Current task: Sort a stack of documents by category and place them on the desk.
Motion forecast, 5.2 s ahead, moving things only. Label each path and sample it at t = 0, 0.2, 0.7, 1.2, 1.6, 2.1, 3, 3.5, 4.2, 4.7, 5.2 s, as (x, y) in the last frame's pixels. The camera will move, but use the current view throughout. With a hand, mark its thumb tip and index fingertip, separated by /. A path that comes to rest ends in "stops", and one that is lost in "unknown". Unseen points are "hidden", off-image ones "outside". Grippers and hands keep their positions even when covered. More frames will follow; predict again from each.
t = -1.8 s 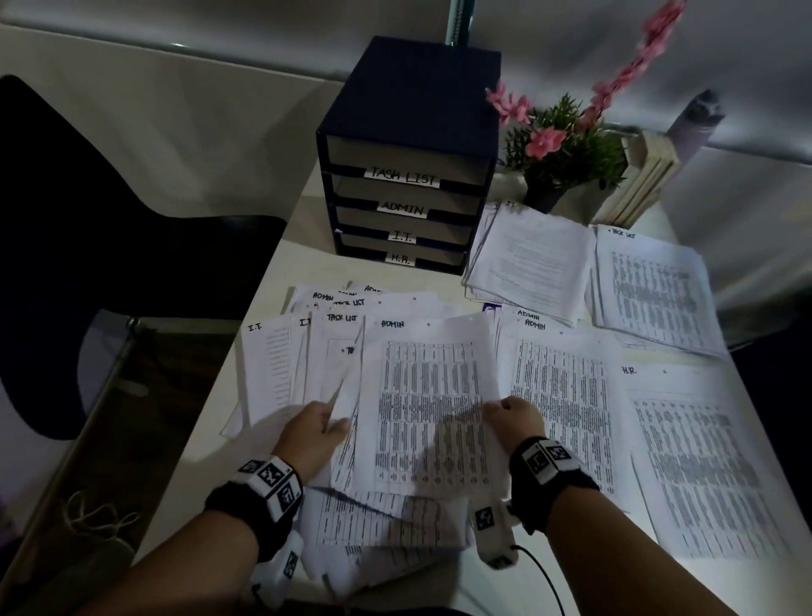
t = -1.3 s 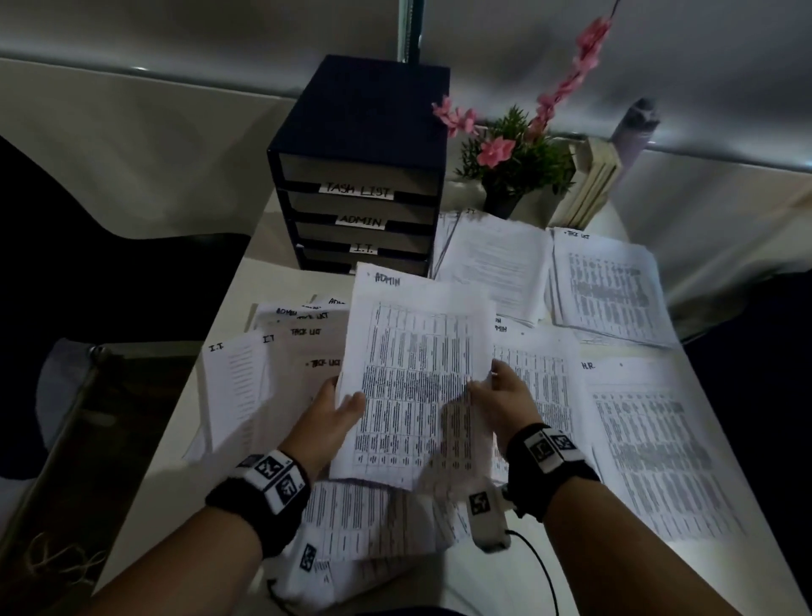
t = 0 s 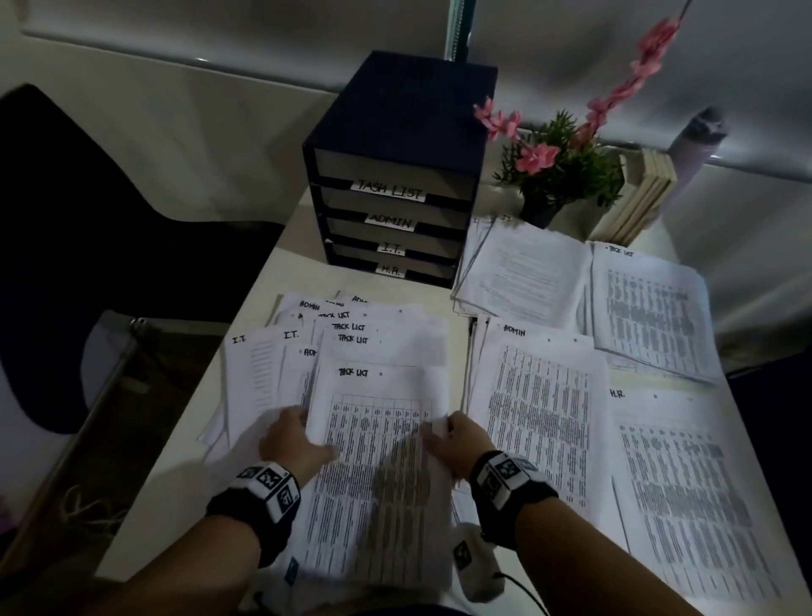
printed sheets marked TASK LIST: (374, 470) (382, 457) (399, 440) (394, 458) (449, 407) (428, 387) (451, 345) (497, 267) (661, 312) stops
printed sheet marked ADMIN: hidden hidden hidden (296, 437) (313, 416) (319, 381) (469, 228) (468, 187) (565, 288) (551, 319) (550, 412)
printed sheets marked TASK LIST: hidden hidden hidden hidden hidden hidden hidden (380, 349) (380, 349) (380, 349) (382, 420)
left hand: (340, 445)/(305, 415) (315, 409)/(314, 411) (335, 422)/(307, 382) (303, 438)/(277, 384) (263, 396)/(257, 392) (307, 366)/(329, 356) (407, 309)/(406, 294) (491, 270)/(462, 260) (492, 312)/(507, 282) (494, 324)/(504, 283) (369, 399)/(351, 364)
right hand: (424, 431)/(439, 437) (441, 414)/(448, 426) (452, 400)/(458, 408) (444, 411)/(450, 422) (506, 388)/(505, 383) (483, 377)/(487, 379) (519, 380)/(519, 370) (539, 348)/(560, 350) (679, 353)/(668, 366) (556, 363)/(558, 354) (591, 430)/(604, 414)

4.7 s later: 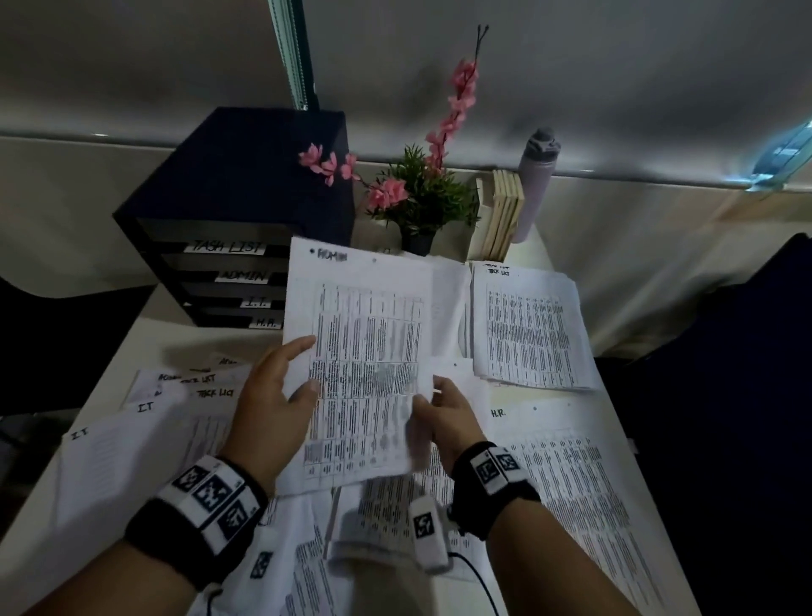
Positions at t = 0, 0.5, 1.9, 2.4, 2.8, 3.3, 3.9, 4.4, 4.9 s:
printed sheet marked ADMIN: (359, 366) (412, 451) (404, 455) stops
printed sheets marked TASK LIST: (209, 432) (236, 498) (245, 499) (268, 506) (227, 501) (192, 399) (231, 320) (491, 344) (530, 319)
left hand: (316, 378)/(316, 334) (224, 476)/(206, 438) (175, 524)/(151, 478) (174, 515)/(194, 475) (158, 484)/(164, 427) (128, 423)/(99, 394) (180, 349)/(168, 326) (296, 460)/(260, 406) (283, 483)/(243, 429)
right hand: (416, 398)/(420, 387) (466, 459)/(479, 439) (332, 452)/(329, 460) (364, 462)/(351, 479) (322, 469)/(321, 468) (262, 424)/(277, 386) (372, 370)/(370, 379) (500, 409)/(501, 406) (538, 365)/(543, 362)

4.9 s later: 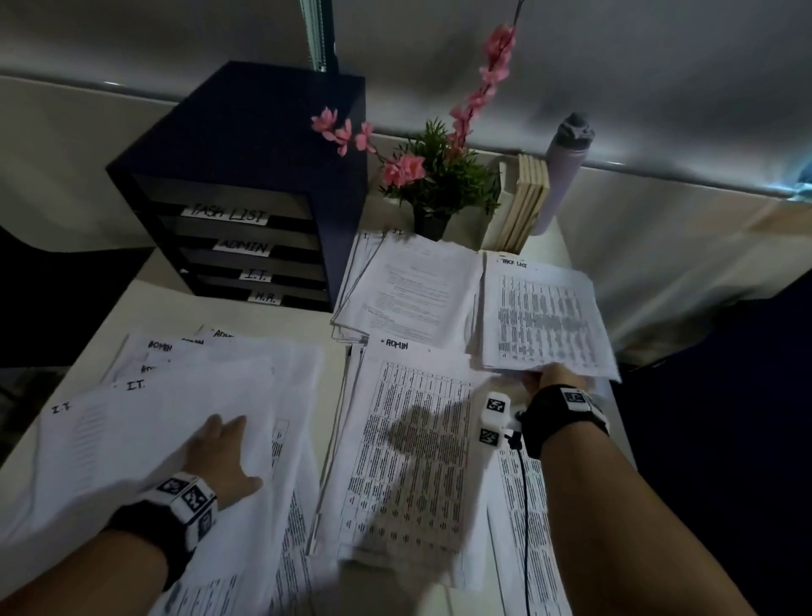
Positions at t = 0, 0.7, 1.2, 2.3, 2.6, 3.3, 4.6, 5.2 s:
printed sheet marked ADMIN: (409, 457) (409, 457) (409, 457) (409, 457) (409, 457) (409, 457) (409, 457) (391, 457)
white sheets marked I.T.: (159, 445) (216, 467) (252, 466) (240, 517) (250, 483) (240, 380) (409, 294) (409, 294)
left hand: (270, 465)/(234, 406) (129, 496)/(92, 464) (140, 488)/(129, 471) (77, 506)/(74, 465) (124, 451)/(115, 431) (120, 410)/(83, 376) (248, 434)/(248, 396) (364, 440)/(339, 440)
right hand: (547, 367)/(552, 363) (281, 455)/(278, 449) (279, 442)/(287, 444) (302, 473)/(290, 489) (300, 464)/(305, 476) (278, 436)/(287, 410) (460, 349)/(468, 325) (456, 450)/(467, 416)

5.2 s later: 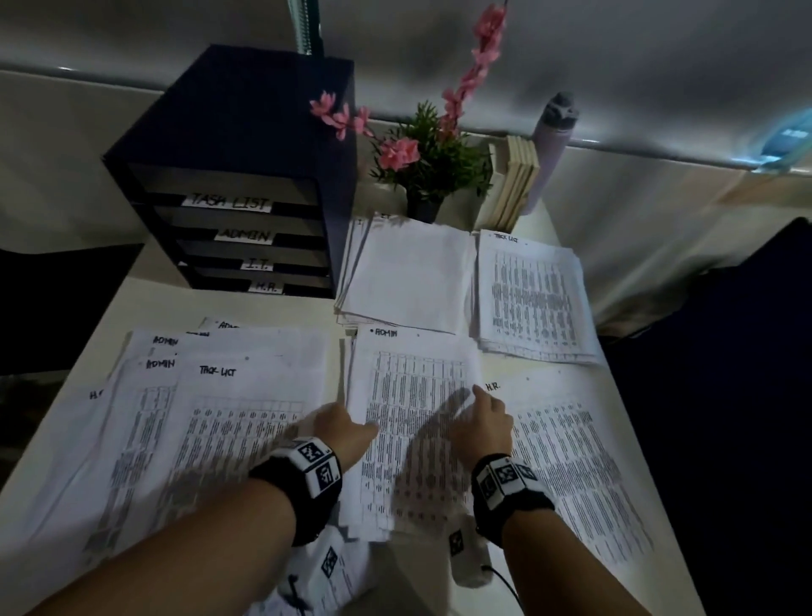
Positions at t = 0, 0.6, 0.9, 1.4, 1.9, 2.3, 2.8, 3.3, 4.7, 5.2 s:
printed sheet marked ADMIN: (412, 429) (410, 453) (435, 457) (429, 448) stops
printed sheets marked TASK LIST: (228, 445) (228, 445) (228, 445) (228, 445) (256, 468) (281, 457) (282, 455) (284, 425) (361, 308) (519, 291)
printed sheet marked ADMIN: (133, 445) (133, 445) (133, 445) (133, 445) (133, 445) (136, 468) (119, 472) (129, 391) (256, 286) (374, 352)
stack of printed sheets marked H.R.: (568, 464) (570, 460) (582, 459) stops
left hand: (383, 416)/(355, 420) (347, 460)/(342, 412) (367, 455)/(356, 402) (323, 416)/(312, 377) (205, 494)/(158, 466) (171, 498)/(123, 459) (136, 471)/(108, 438) (174, 453)/(166, 435) (305, 358)/(302, 353) (317, 368)/(319, 361)
right hand: (469, 420)/(476, 388) (515, 424)/(512, 396) (526, 437)/(523, 404) (460, 415)/(449, 396) (310, 449)/(327, 434) (327, 426)/(339, 430) (345, 431)/(341, 440) (333, 433)/(337, 419) (454, 373)/(452, 369) (549, 360)/(549, 358)

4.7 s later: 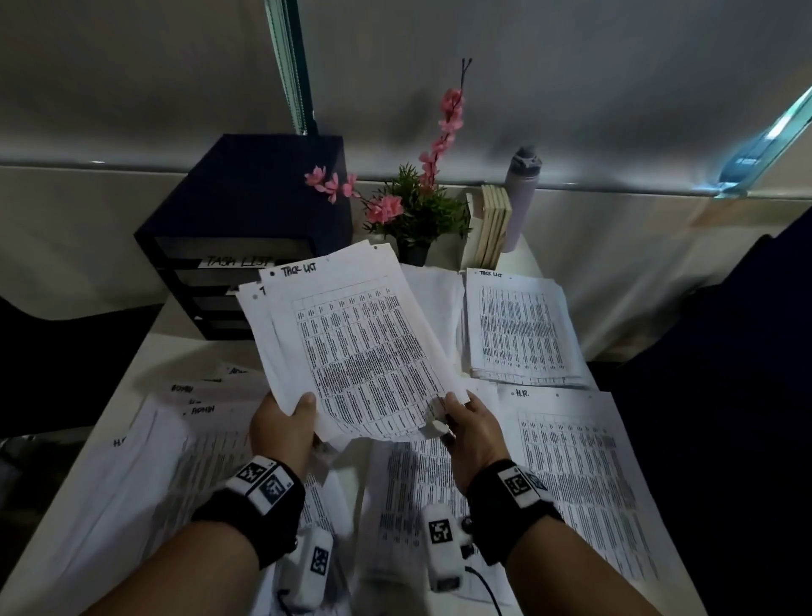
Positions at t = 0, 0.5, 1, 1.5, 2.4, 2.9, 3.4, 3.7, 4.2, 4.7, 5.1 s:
printed sheets marked TASK LIST: (355, 345) (504, 322) (518, 325) stops
printed sheet marked ADMIN: (260, 330) (370, 379) (389, 396) (441, 465) (370, 456) stops
printed sheets marked ADMIN: (209, 470) (209, 470) (209, 470) (209, 470) (215, 507) (204, 533) (222, 515) (250, 486) (266, 505) (256, 508) (265, 485)
left hand: (306, 393)/(303, 389) (317, 402)/(319, 396) (332, 422)/(333, 411) (387, 468)/(360, 442) (196, 490)/(165, 464) (185, 549)/(158, 519) (173, 521)/(170, 496) (148, 525)/(142, 490) (184, 516)/(189, 509) (180, 515)/(173, 497) (178, 474)/(178, 460)
right hand: (441, 399)/(439, 395) (534, 383)/(535, 382) (530, 370)/(539, 377) (486, 458)/(506, 417) (343, 471)/(334, 464) (279, 496)/(300, 486) (330, 466)/(327, 472) (349, 470)/(347, 482) (363, 467)/(357, 477) (368, 470)/(358, 464) (363, 451)/(357, 458)

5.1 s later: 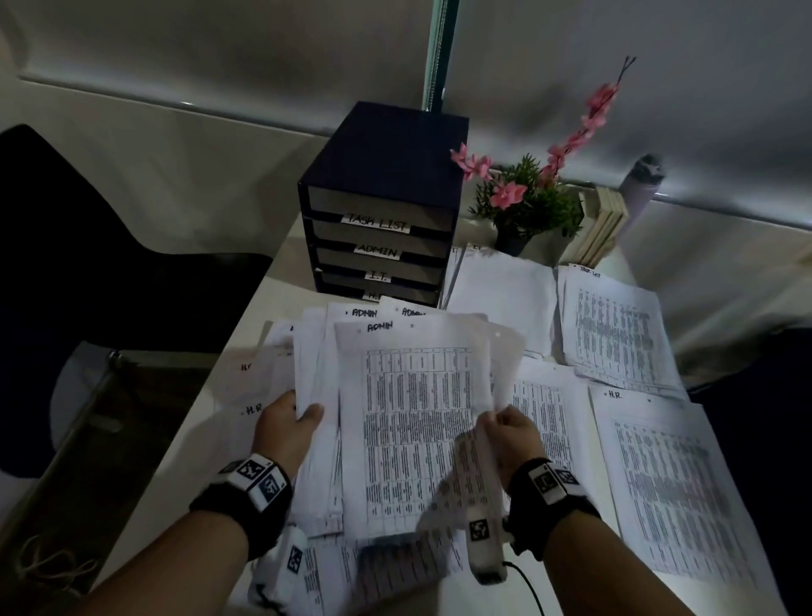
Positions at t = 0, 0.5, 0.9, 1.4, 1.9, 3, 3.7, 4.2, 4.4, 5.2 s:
printed sheets marked ADMIN: (412, 425) (440, 397) (435, 409) (430, 383) (434, 352) (524, 428) (508, 428) stops
printed sheet marked H.R.: hidden hidden hidden hidden hidden (504, 290) (643, 448) (688, 477) (675, 468) (657, 479)
left hand: (317, 403)/(313, 392) (320, 380)/(321, 379) (353, 394)/(343, 379) (316, 353)/(315, 344) (361, 339)/(357, 336) (411, 327)/(435, 296) (530, 439)/(517, 384) (504, 522)/(524, 462) (501, 519)/(518, 461) (304, 448)/(252, 423)
right hand: (481, 416)/(476, 421) (490, 414)/(492, 403) (488, 408)/(492, 405) (490, 384)/(486, 372) (495, 358)/(503, 347) (587, 420)/(593, 413) (688, 442)/(692, 420) (646, 493)/(634, 448) (625, 487)/(616, 439) (432, 430)/(425, 426)

